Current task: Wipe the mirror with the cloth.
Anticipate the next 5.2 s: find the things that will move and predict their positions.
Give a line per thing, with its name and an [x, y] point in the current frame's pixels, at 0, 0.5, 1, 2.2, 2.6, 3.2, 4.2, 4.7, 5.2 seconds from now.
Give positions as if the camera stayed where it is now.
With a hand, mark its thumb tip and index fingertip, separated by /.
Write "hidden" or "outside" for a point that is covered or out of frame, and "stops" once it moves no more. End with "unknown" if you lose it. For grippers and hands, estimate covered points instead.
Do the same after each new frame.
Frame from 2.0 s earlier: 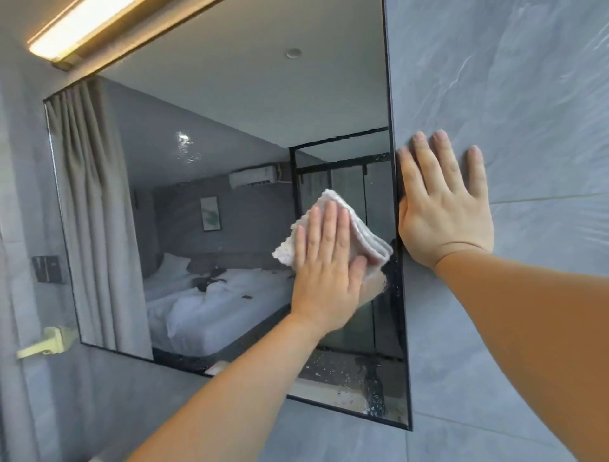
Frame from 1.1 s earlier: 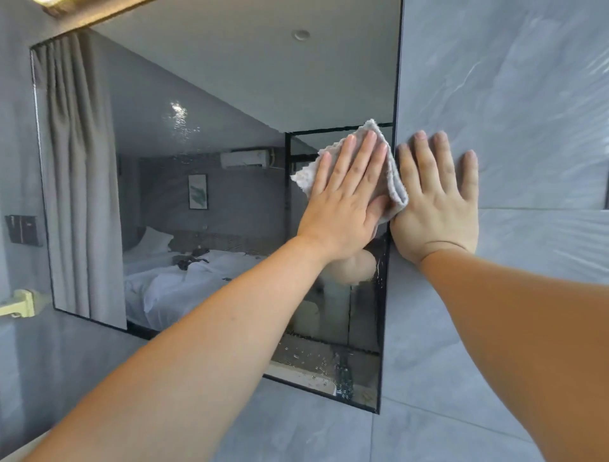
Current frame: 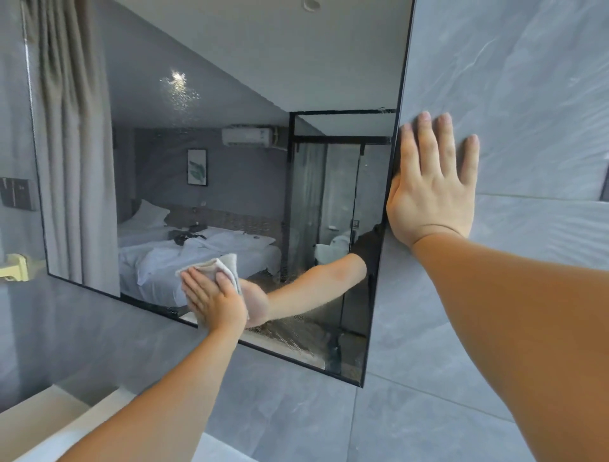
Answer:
small gray patterned cloth: [211, 284] [295, 233] [301, 166] [349, 39] [186, 1] outside outside outside outside
left hand: [217, 273]/[190, 273] [314, 239]/[293, 204] [321, 171]/[295, 134] [373, 36]/outside outside outside outside outside outside
right hand: [413, 171]/[419, 120] [411, 171]/[418, 122] [409, 171]/[418, 122] [418, 158]/[421, 126] [441, 22]/outside [438, 25]/outside [436, 28]/outside stops

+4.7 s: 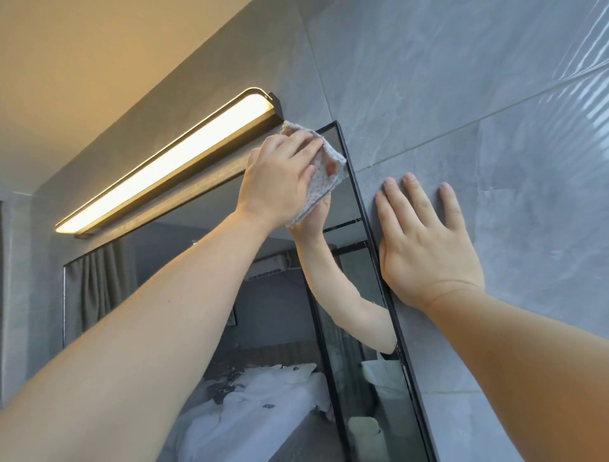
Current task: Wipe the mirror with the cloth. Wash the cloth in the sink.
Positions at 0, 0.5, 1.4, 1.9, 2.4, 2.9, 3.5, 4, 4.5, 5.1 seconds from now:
small gray patterned cloth: [308, 171] [325, 164] [338, 252] [392, 457] outside outside outside outside outside hidden
left hand: [311, 163]/[316, 135] [338, 158]/[331, 121] [361, 248]/[338, 212] outside/[392, 407] outside outside outside/[359, 450] outside/[238, 457] outside unknown
right hand: [391, 232]/[392, 189] [391, 231]/[391, 190] [438, 359]/[420, 308] outside outside/[475, 452] outside/[477, 456] outside/[478, 459] outside/[478, 457] outside unknown

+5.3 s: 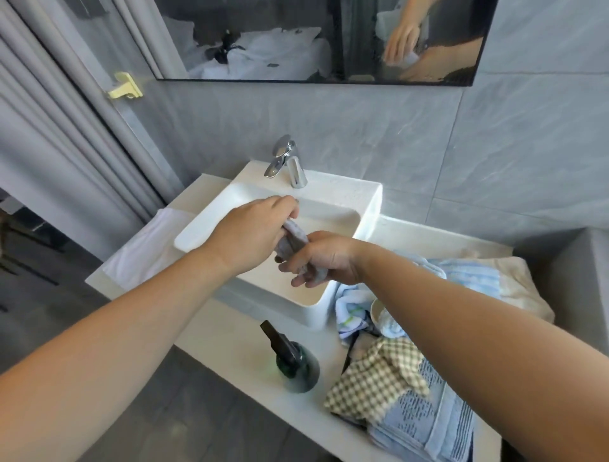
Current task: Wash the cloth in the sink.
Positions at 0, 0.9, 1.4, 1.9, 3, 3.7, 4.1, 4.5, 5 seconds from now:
small gray patterned cloth: [297, 248] hidden hidden hidden hidden [359, 233] [454, 227] [477, 211] [469, 202]
left hand: [279, 227]/[290, 215] [275, 228]/[285, 228] [279, 237]/[291, 237] [277, 240]/[279, 245] [273, 246]/[278, 246] [344, 233]/[343, 223] [457, 229]/[436, 238] [463, 205]/[455, 207] [470, 175]/[446, 190]
right hand: [284, 274]/[281, 264] [255, 262]/[271, 244] [294, 255]/[292, 253] [298, 252]/[290, 252] [300, 258]/[294, 259] [368, 240]/[368, 230] [456, 217]/[453, 222] [494, 210]/[486, 202] [498, 197]/[494, 195]

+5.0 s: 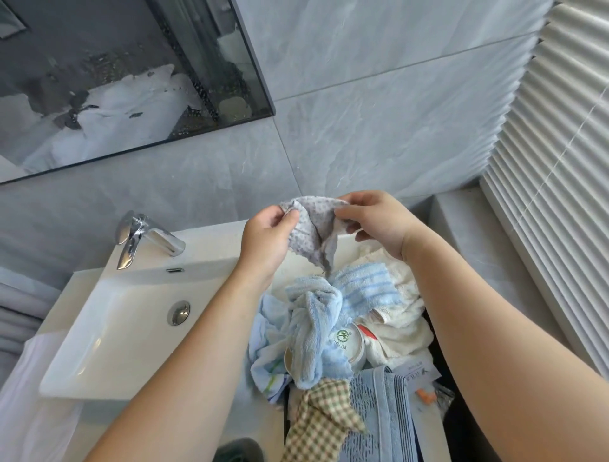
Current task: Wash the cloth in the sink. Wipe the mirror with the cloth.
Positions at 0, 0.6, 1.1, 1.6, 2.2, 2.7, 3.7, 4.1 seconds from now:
small gray patterned cloth: [315, 229] [324, 213] [314, 220] [290, 253] [290, 273] [282, 263] [255, 159] [244, 103]
left hand: [300, 208]/[294, 222] [272, 206]/[275, 217] [272, 231]/[270, 229] [286, 249]/[297, 239] [270, 254]/[287, 241] [251, 237]/[265, 230] [215, 141]/[217, 145] [202, 100]/[196, 98]
right hand: [338, 213]/[333, 214] [367, 166]/[368, 168] [352, 161]/[359, 165] [292, 237]/[279, 237] [332, 245]/[310, 229] [306, 247]/[316, 249] [277, 110]/[290, 117] [256, 60]/[269, 60]

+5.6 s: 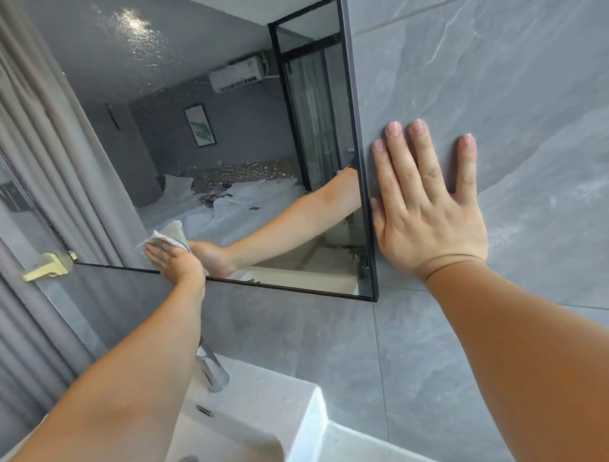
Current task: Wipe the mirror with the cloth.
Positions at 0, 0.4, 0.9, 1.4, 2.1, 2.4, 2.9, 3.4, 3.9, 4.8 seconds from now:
small gray patterned cloth: [165, 243] [276, 239] [189, 229] [254, 206] [161, 166] [308, 148] [135, 123] [218, 59] [143, 84] [109, 84]
left hand: [163, 250]/[150, 244] [282, 240]/[251, 226] [185, 219]/[170, 219] [257, 200]/[221, 188] [158, 161]/[135, 165] [332, 155]/[295, 113] [123, 101]/[107, 125] [232, 47]/[191, 18] [143, 56]/[111, 58] [103, 53]/[73, 63]
right hand: [385, 190]/[393, 137] [383, 191]/[389, 137] [383, 191]/[393, 136] [382, 191]/[393, 137] [383, 191]/[394, 136] [382, 192]/[394, 136] [384, 192]/[393, 136] [382, 192]/[393, 136] [386, 170]/[386, 124] [370, 26]/outside

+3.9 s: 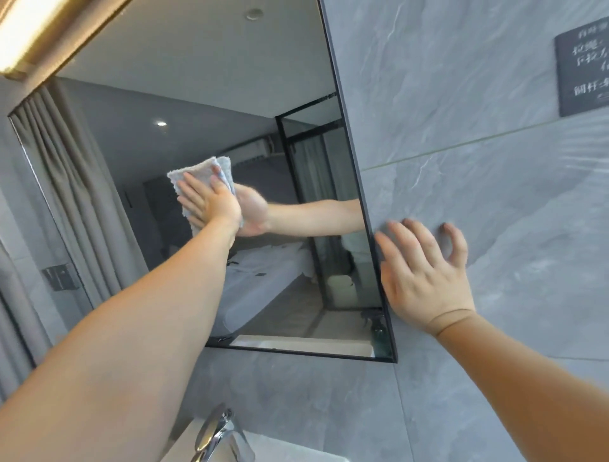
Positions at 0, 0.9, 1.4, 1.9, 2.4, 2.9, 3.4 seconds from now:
small gray patterned cloth: [204, 194] [176, 194] [183, 148] [213, 130] [306, 68] [236, 41] [198, 63]
left hand: [208, 177]/[183, 178] [177, 175]/[152, 181] [191, 135]/[164, 128] [222, 118]/[189, 107] [331, 83]/[314, 37] [251, 29]/[219, 1] [208, 39]/[175, 42]
right hand: [393, 254]/[389, 223] [372, 166]/[380, 117] [372, 166]/[383, 118] stops

